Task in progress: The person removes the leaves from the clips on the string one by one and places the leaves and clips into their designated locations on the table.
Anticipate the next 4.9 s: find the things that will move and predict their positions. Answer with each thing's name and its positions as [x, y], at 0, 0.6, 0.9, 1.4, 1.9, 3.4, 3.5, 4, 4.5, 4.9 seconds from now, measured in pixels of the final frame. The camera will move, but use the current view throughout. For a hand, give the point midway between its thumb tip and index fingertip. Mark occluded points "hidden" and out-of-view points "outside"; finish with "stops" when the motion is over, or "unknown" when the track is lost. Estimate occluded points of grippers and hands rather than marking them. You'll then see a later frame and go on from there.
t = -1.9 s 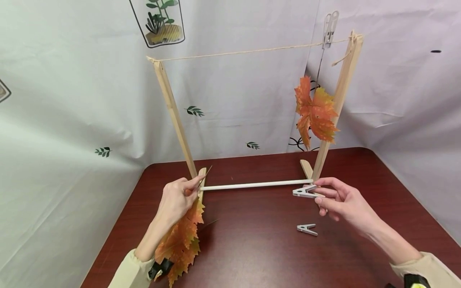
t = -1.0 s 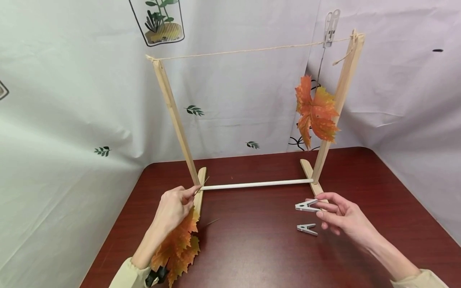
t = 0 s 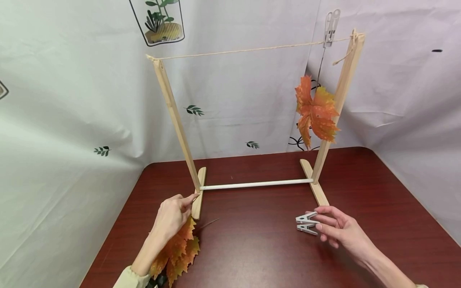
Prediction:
orange maple leaf: [176, 246] [176, 249] [176, 249] [176, 249] [174, 252] [168, 250] [168, 250] [163, 244] stops
white clothespin: [307, 218] [307, 227] [308, 229] [308, 236] [308, 240] stops
left hand: [188, 203] [188, 209] [189, 211] [189, 214] [190, 215] [194, 216] [194, 216] [198, 216] [208, 215] [217, 204]
right hand: [315, 222] [315, 229] [315, 232] [315, 238] [313, 243] [312, 243] [312, 242] [319, 238] [327, 220] [339, 185]

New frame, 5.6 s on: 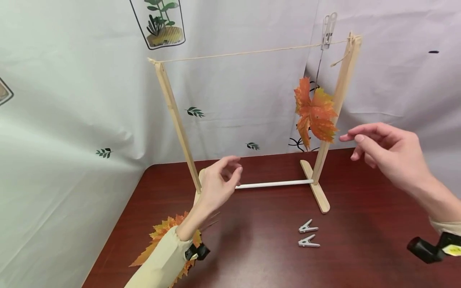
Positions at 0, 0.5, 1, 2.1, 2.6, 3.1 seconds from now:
left hand: [238, 165] [258, 138] [267, 120] [298, 83] [308, 76] unknown
right hand: [352, 137] [357, 108] [360, 83] [350, 22] [342, 14] unknown

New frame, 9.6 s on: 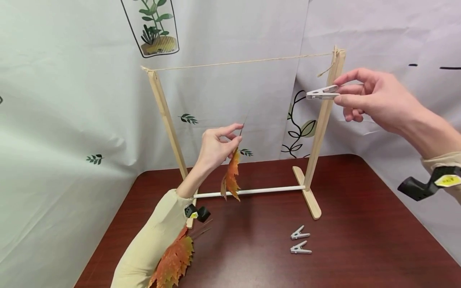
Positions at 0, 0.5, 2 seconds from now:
white clothespin: [322, 94] [320, 118] hidden
left hand: [240, 132] [232, 141] unknown
right hand: [336, 93] [332, 118] unknown

